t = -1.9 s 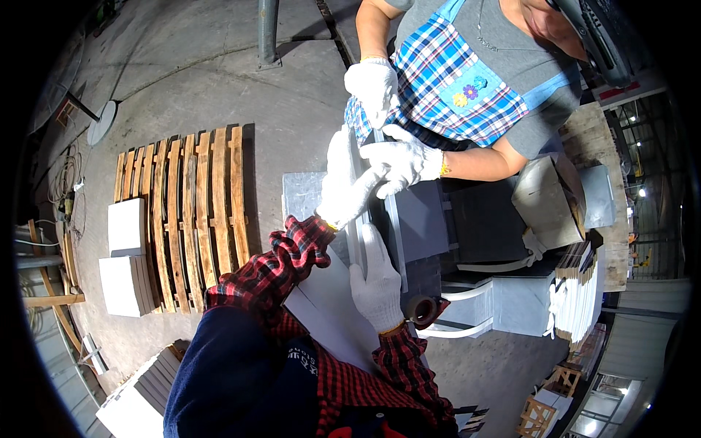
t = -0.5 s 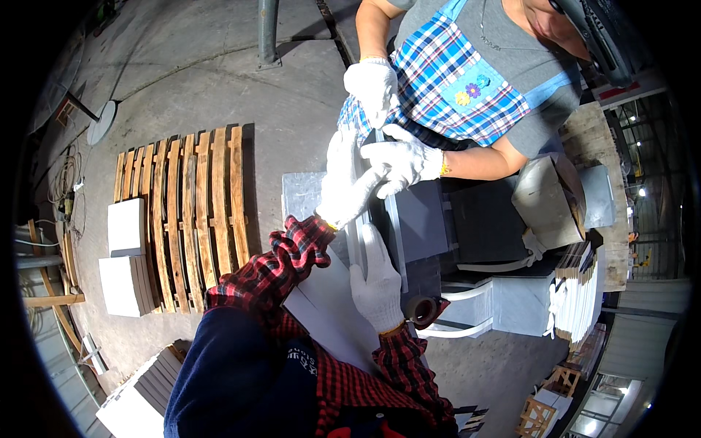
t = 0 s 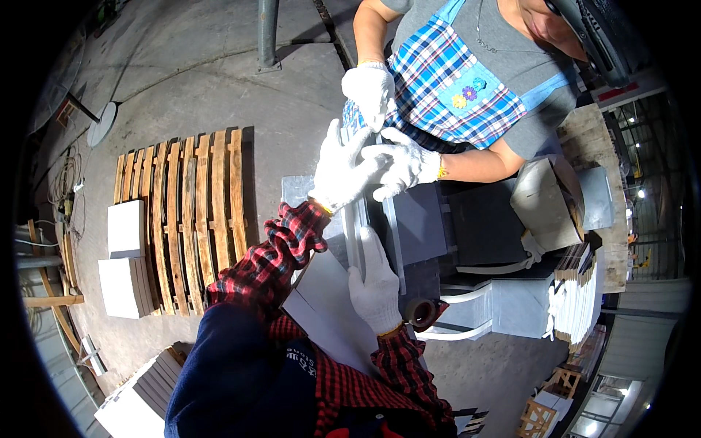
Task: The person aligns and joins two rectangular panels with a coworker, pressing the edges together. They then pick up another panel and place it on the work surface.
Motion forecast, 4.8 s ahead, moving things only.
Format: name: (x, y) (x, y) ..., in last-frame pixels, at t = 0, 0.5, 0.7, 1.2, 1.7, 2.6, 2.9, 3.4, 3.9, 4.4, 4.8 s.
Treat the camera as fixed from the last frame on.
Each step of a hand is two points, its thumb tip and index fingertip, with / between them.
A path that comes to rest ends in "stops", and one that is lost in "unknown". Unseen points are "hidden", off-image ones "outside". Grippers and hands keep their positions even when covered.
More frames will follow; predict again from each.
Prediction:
left hand: (376, 161)/(365, 129) (381, 162)/(364, 130) (379, 165)/(358, 131) (380, 167)/(346, 127) stops

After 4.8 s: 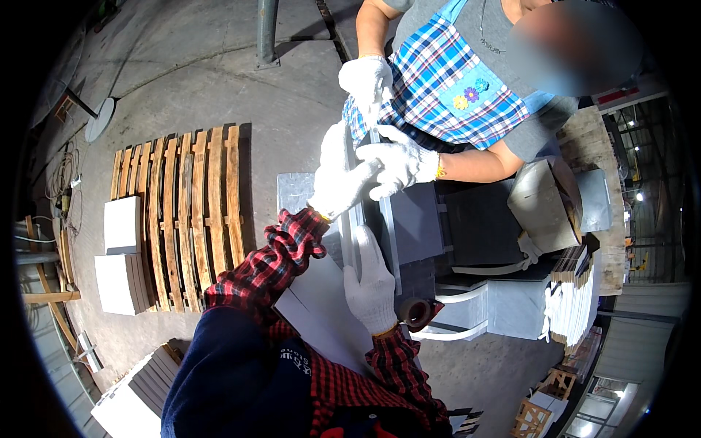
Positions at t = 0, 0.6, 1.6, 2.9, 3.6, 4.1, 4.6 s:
stack of light grey stone panels: (349, 216) (350, 216) (351, 217) (367, 224) (378, 216) (366, 211) (360, 208)
left hand: (374, 164)/(343, 122) (374, 163)/(344, 121) (375, 164)/(343, 122) (391, 160)/(358, 122) (381, 148)/(357, 135) (383, 151)/(365, 118) (378, 123)/(391, 109)

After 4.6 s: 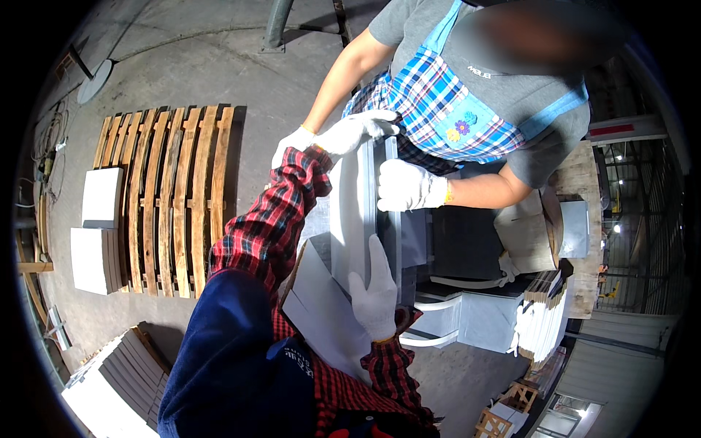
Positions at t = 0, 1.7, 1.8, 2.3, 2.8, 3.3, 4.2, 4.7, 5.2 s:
left hand: (380, 131)/(395, 118) (377, 121)/(388, 119) (377, 119)/(387, 118) (381, 118)/(391, 119) (387, 118)/(399, 118) (381, 118)/(390, 114) (382, 175)/(353, 132) stops

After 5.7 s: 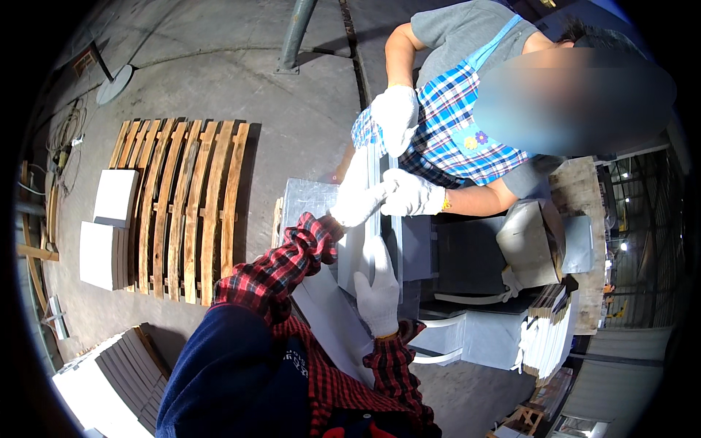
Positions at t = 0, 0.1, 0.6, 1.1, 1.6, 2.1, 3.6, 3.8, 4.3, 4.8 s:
stack of light grey stone panels: (358, 228) (358, 228) (360, 228) (374, 233) (376, 235) (375, 235) (374, 229) stops
left hand: (390, 187)/(371, 145) (390, 187)/(371, 146) (393, 187)/(374, 145) (402, 194)/(382, 151) (409, 195)/(387, 157) (416, 196)/(391, 161) (415, 204)/(413, 202) (412, 203)/(410, 195) (420, 194)/(407, 172) (408, 191)/(392, 158)

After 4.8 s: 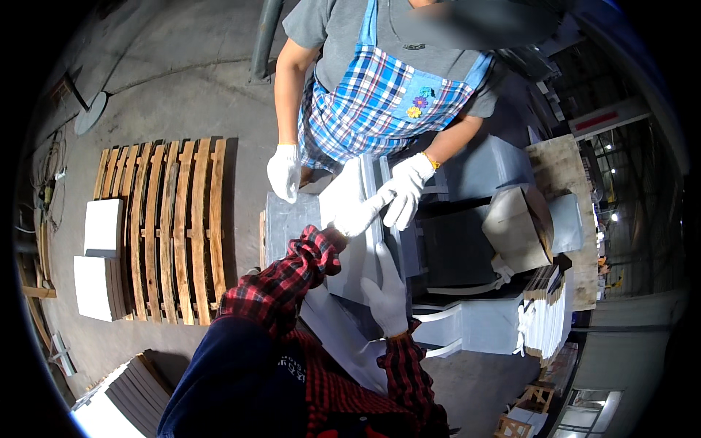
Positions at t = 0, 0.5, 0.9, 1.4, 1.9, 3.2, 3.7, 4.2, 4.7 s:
left hand: (386, 191)/(367, 160) (382, 199)/(363, 157) (382, 200)/(359, 157) (376, 201)/(351, 157) (369, 204)/(345, 155) (373, 203)/(349, 157) stops
right hand: (368, 280)/(381, 247) (365, 279)/(379, 245) (367, 279)/(380, 246) (359, 280)/(375, 245) (354, 283)/(371, 247) (358, 282)/(371, 247) stops

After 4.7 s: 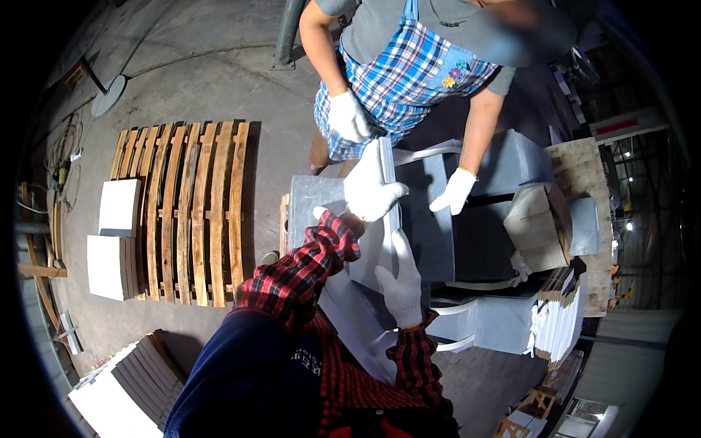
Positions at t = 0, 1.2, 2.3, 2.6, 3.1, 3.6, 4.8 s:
stack of light grey stone panels: (375, 223) (376, 223) (376, 221) (380, 221) (384, 211) hidden (379, 216)
flat white cardboard box: (355, 323) (355, 323) (378, 344) (365, 353) (336, 362) (282, 368) (320, 328)
left hand: (402, 186)/(379, 143) (400, 195)/(378, 149) (319, 291)/(334, 281) (331, 310)/(341, 304) (320, 338)/(330, 333) (257, 337)/(265, 330) (257, 255)/(258, 272)
right hand: (383, 269)/(399, 234) (379, 269)/(398, 241) (390, 249)/(404, 222) (402, 245)/(413, 218) (413, 232)/(426, 205) unknown

